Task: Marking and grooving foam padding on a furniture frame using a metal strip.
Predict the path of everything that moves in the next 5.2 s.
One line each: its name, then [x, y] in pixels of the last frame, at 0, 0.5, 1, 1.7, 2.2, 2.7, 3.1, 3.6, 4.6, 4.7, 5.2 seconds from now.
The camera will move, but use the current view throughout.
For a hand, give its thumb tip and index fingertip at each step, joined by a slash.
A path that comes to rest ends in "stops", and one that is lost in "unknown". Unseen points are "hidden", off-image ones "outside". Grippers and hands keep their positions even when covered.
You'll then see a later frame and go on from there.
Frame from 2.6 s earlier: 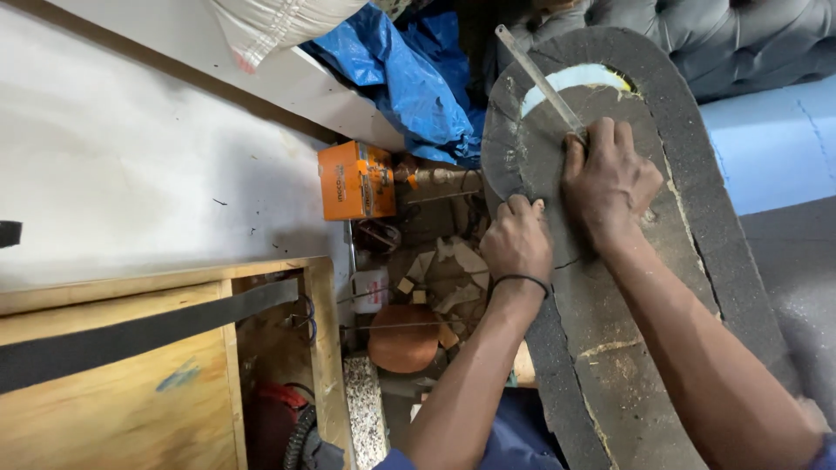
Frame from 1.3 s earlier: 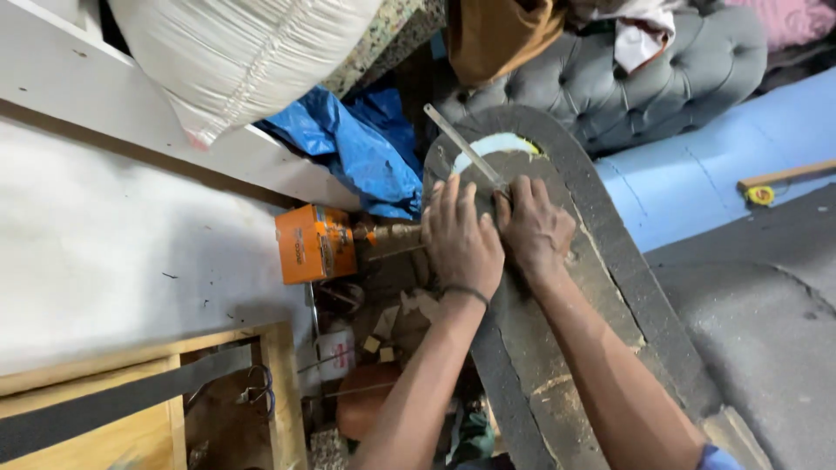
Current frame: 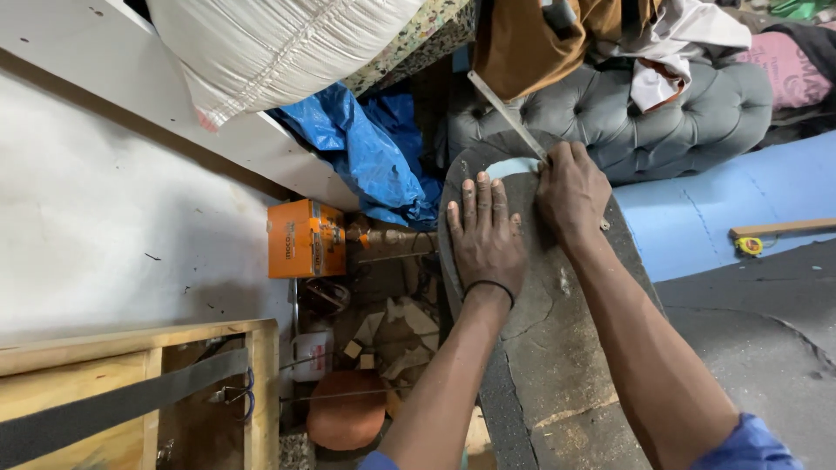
thin metal blade strip: [533, 144] [550, 146] [547, 149] [587, 303] [607, 420] [718, 469] outside outside outside outside outside
left hand: [517, 212]/[497, 180] [519, 213]/[498, 181] [520, 215]/[498, 181] [504, 392]/[474, 338] [504, 391]/[476, 341] outside/[575, 414] outside/[572, 413] outside/[574, 424] outside outside outside
right hand: [544, 162]/[555, 164] [558, 178]/[570, 169] [556, 169]/[567, 171] [597, 367]/[597, 331] outside outside outside outside outside outside outside

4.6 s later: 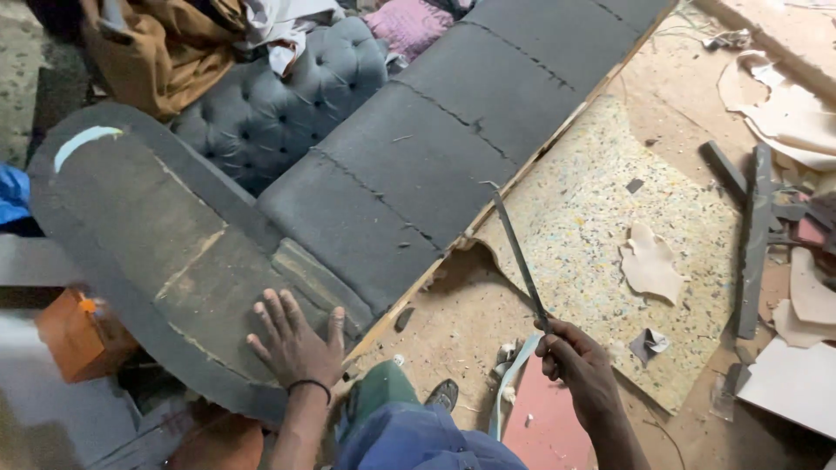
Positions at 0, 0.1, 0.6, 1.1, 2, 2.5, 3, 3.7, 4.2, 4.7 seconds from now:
thin metal blade strip: [525, 272] [562, 270] [583, 210] [636, 57] outside outside outside outside outside outside
left hand: [339, 308]/[281, 292] [339, 293]/[275, 290] [322, 251]/[258, 291] [325, 201]/[277, 252] outside outside outside outside outside outside
right hand: [548, 341]/[534, 327] [572, 327]/[560, 316] [607, 250]/[595, 236] [675, 87]/[658, 84] outside outside outside outside outside outside

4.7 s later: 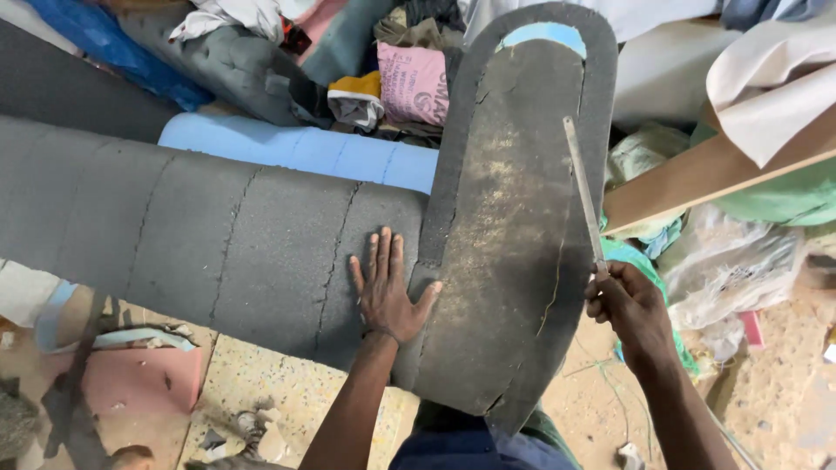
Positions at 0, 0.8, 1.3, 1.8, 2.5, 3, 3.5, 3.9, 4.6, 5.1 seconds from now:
thin metal blade strip: [588, 206] [646, 233] [660, 101] [709, 65] [626, 10] [570, 24] [569, 25] [559, 25] [598, 34] [598, 30]
left hand: [442, 287]/[398, 240] [447, 243]/[397, 228] [442, 246]/[395, 240] [499, 205]/[454, 204] [579, 48]/[576, 46] [587, 41]/[575, 41] [590, 34]/[579, 32] [589, 37]/[582, 38] [587, 42]/[580, 40] [581, 38]/[573, 23]
right hand: [597, 275]/[591, 271] [657, 294]/[647, 286] [708, 157]/[692, 150] [776, 104]/[742, 101] [703, 19]/[681, 18] [647, 26]/[632, 20] [642, 18]/[625, 14] [645, 17]/[611, 25] [684, 22]/[655, 25] [673, 20]/[659, 19]

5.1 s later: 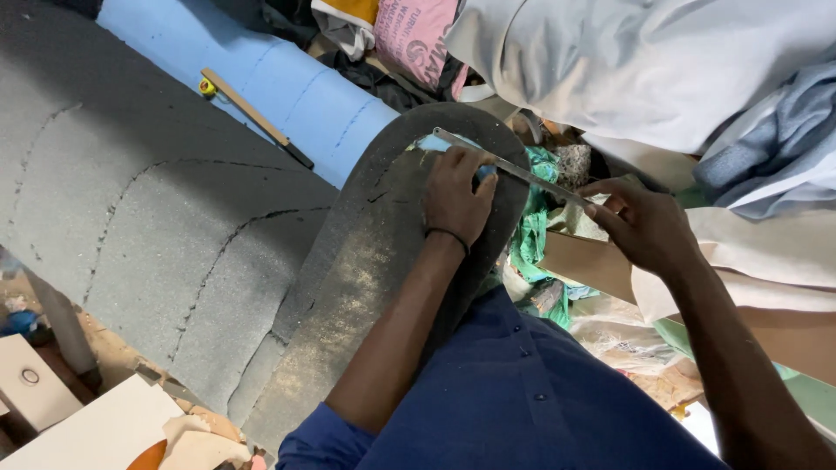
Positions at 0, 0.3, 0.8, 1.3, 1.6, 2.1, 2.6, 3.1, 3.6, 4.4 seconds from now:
thin metal blade strip: [519, 172] [506, 163] [497, 163] [506, 170] [537, 187] [531, 183] [536, 187] [535, 184] [494, 156] [514, 171]
left hand: [496, 174]/[492, 156] [502, 178]/[491, 167] [501, 181]/[485, 171] [506, 189]/[494, 168] [513, 187]/[514, 164] [517, 174]/[517, 178] stops
right hand: [586, 208]/[582, 191] [560, 191]/[547, 166] [559, 197]/[537, 169] [566, 198]/[539, 176] [589, 214]/[566, 193] [580, 205]/[561, 183] [589, 217]/[571, 195] [597, 217]/[581, 198] [558, 200]/[532, 174] [574, 200]/[546, 182]

